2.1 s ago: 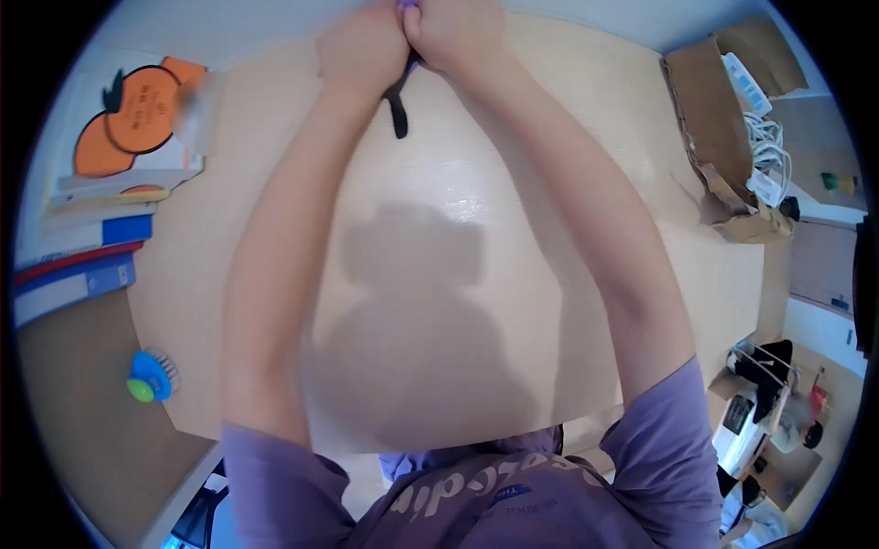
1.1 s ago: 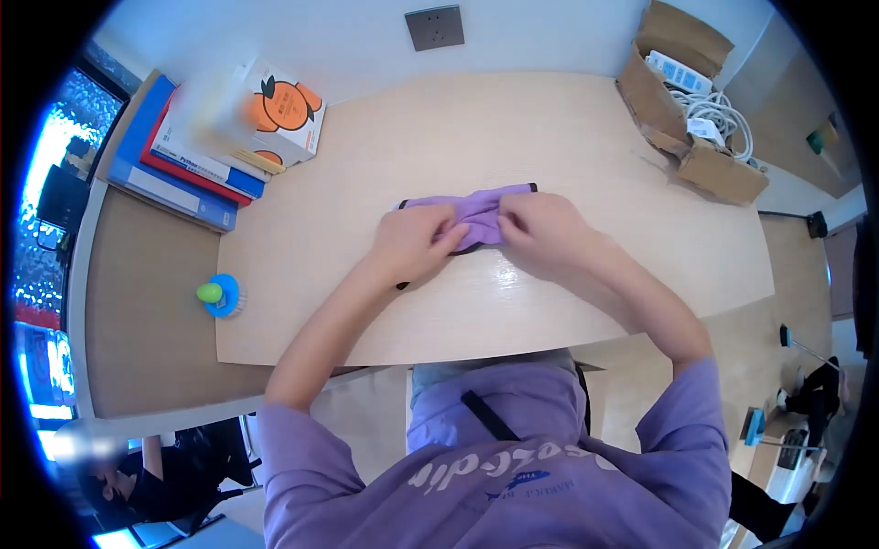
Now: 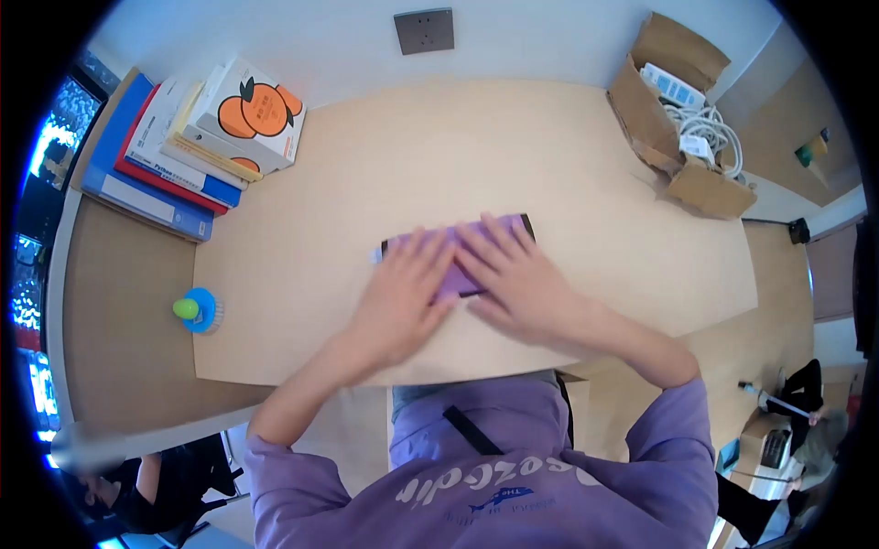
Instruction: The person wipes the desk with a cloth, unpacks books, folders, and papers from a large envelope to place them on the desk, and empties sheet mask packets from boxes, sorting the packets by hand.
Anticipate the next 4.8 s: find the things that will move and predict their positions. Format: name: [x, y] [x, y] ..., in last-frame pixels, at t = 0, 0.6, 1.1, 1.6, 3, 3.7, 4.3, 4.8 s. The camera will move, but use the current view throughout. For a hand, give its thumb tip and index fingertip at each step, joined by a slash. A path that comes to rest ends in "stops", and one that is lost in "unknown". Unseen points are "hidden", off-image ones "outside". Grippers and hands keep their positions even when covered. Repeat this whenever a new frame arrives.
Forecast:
purple cloth with black trim: [457, 257] [427, 128] [423, 98] [431, 95] [488, 287] [456, 109] [450, 92] [494, 204]
left hand: [450, 300]/[448, 245] [425, 151]/[418, 112] [420, 117]/[416, 83] [427, 106]/[424, 80] [478, 309]/[474, 298] [453, 107]/[449, 102] [452, 83]/[444, 81] [487, 212]/[490, 199]
right hand: [477, 301]/[465, 246] [433, 148]/[430, 112] [428, 116]/[424, 87] [435, 103]/[430, 83] [506, 279]/[512, 267] [459, 99]/[465, 103] [454, 79]/[460, 87] [500, 197]/[507, 191]

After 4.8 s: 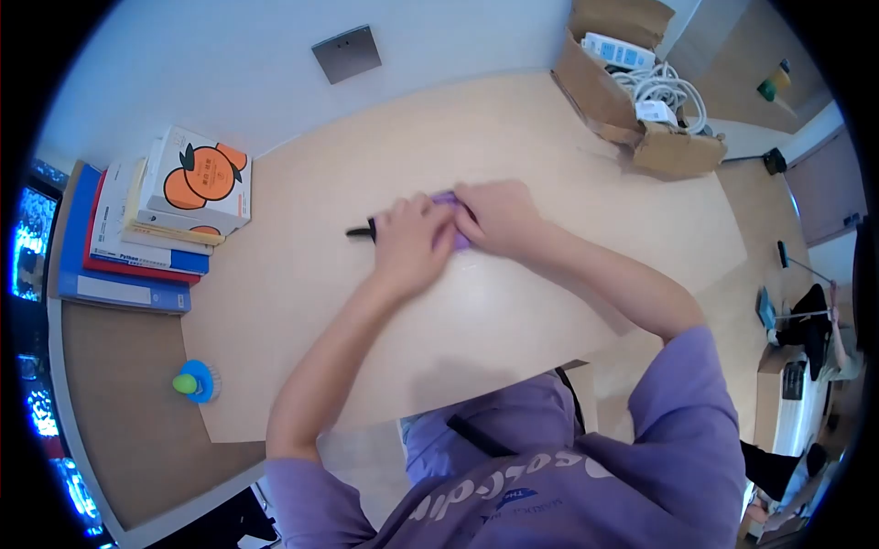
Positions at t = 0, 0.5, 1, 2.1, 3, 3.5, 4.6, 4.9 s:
purple cloth with black trim: [453, 221] [556, 294] [506, 128] [486, 119] [456, 338] [434, 382] [319, 151] [315, 139]
left hand: [447, 231]/[448, 216] [561, 323]/[558, 315] [506, 122]/[500, 119] [484, 121]/[477, 113] [454, 368]/[441, 362] [418, 395]/[417, 368] [309, 143]/[303, 133] [311, 138]/[305, 129]
right hand: [457, 212]/[464, 204] [573, 284]/[583, 281] [508, 100]/[516, 108] [495, 98]/[501, 109] [472, 325]/[484, 316] [471, 412]/[463, 400] [314, 146]/[317, 140] [314, 142]/[321, 135]

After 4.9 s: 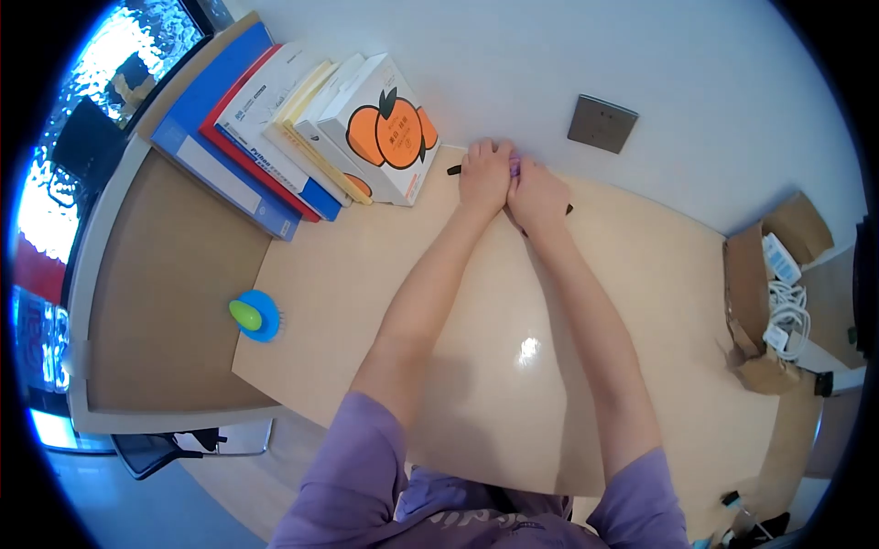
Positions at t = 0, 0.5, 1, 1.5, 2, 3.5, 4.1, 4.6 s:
purple cloth with black trim: [515, 172] [503, 269] [391, 424] [391, 309] [480, 203] [627, 461] [661, 300] [659, 229]
left hand: [511, 167]/[509, 153] [494, 260]/[493, 241] [380, 420]/[378, 404] [386, 296]/[381, 287] [471, 193]/[471, 177] [613, 462]/[628, 449] [655, 297]/[660, 277] [658, 219]/[655, 204]
right hand: [515, 176]/[524, 172] [512, 278]/[518, 264] [401, 440]/[404, 420] [403, 320]/[405, 304] [484, 190]/[488, 189] [636, 463]/[641, 462] [675, 289]/[676, 293] [675, 213]/[674, 221]

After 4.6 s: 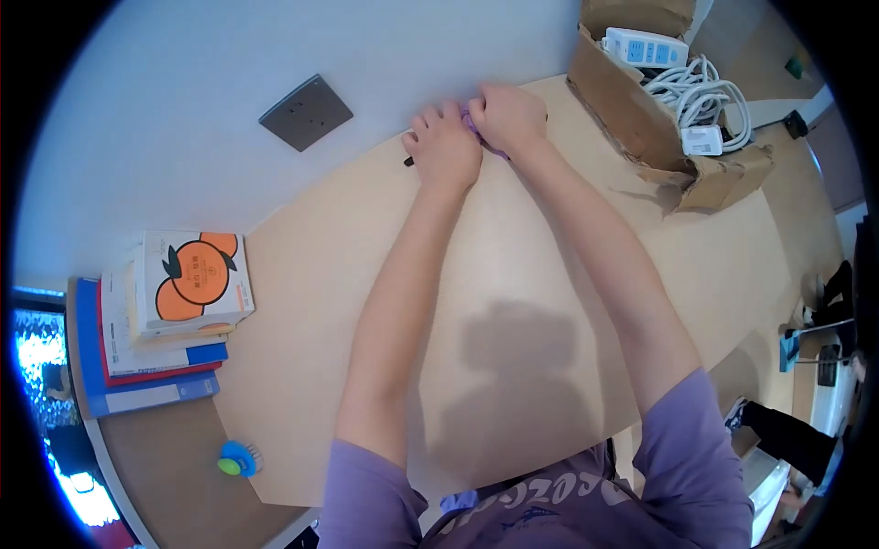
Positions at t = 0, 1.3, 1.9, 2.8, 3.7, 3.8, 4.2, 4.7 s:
purple cloth with black trim: [475, 130] [477, 297] [388, 480] [292, 485] [335, 439] [284, 438] [321, 385] [409, 453]
left hand: [463, 124]/[451, 111] [465, 306]/[455, 283] [382, 486]/[370, 472] [266, 495]/[257, 491] [302, 470]/[289, 466] [241, 469]/[228, 467] [328, 451]/[325, 445] [421, 535]/[423, 524]
right hand: [477, 102]/[488, 108] [485, 278]/[496, 273] [394, 471]/[391, 459] [339, 482]/[331, 475] [324, 370]/[311, 358] [260, 338]/[248, 326] [440, 352]/[431, 354] [524, 467]/[514, 471]

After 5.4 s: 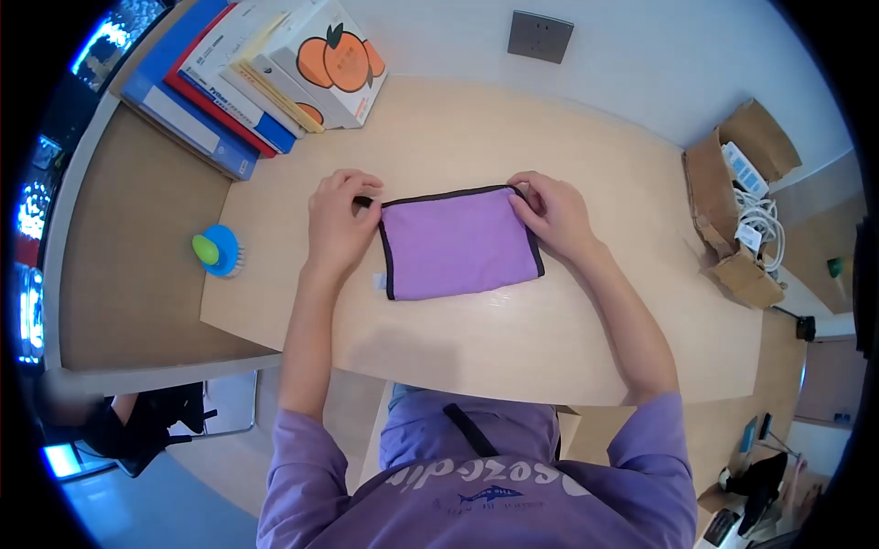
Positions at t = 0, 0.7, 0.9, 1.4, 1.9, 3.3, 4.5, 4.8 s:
purple cloth with black trim: [459, 244] [451, 247] [454, 250] [456, 263] [451, 321] [276, 305] [217, 318] [219, 311]
left hand: [371, 200]/[374, 188] [444, 283]/[434, 216] [391, 268]/[400, 228] [387, 285]/[389, 228] [411, 396]/[435, 368] [286, 332]/[296, 299] [210, 306]/[175, 302] [244, 304]/[221, 287]
right hand: [517, 200]/[517, 190] [471, 278]/[480, 214] [475, 283]/[475, 229] [420, 341]/[421, 325] [500, 396]/[482, 377] [497, 234]/[492, 227] stops

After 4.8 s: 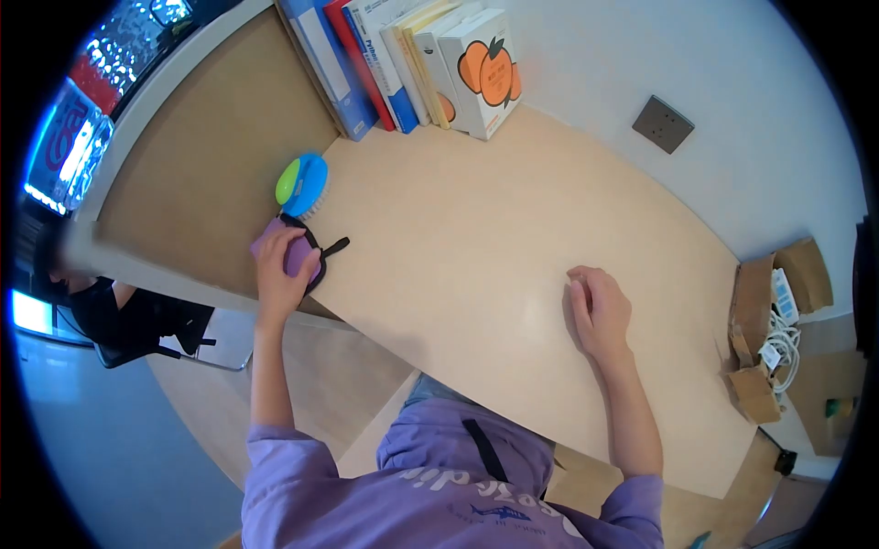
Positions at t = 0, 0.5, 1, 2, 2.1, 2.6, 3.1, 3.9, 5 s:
blue and green scrub brush: [302, 185] [302, 185] [319, 173] [241, 79] [203, 31] [160, 41] [165, 32] [147, 51] [147, 51]
blue file box with brown envelope: [328, 69] [328, 69] [328, 69] [328, 69] [328, 69] [328, 69] [328, 69] [326, 60] [471, 53]
left hand: [315, 256]/[297, 230] [328, 235]/[294, 207] [304, 168]/[296, 139] [202, 60]/[202, 34] [164, 22]/outside [126, 48]/[141, 14] [140, 38]/[155, 2] [354, 84]/[319, 76] [471, 149]/[437, 95]
right hand: [579, 283]/[576, 275] [580, 288]/[577, 277] [580, 291]/[578, 279] [582, 291]/[578, 280] [582, 291]/[578, 280] [581, 293]/[579, 280] [581, 293]/[580, 281] [646, 512]/[668, 506] [480, 79]/[506, 31]

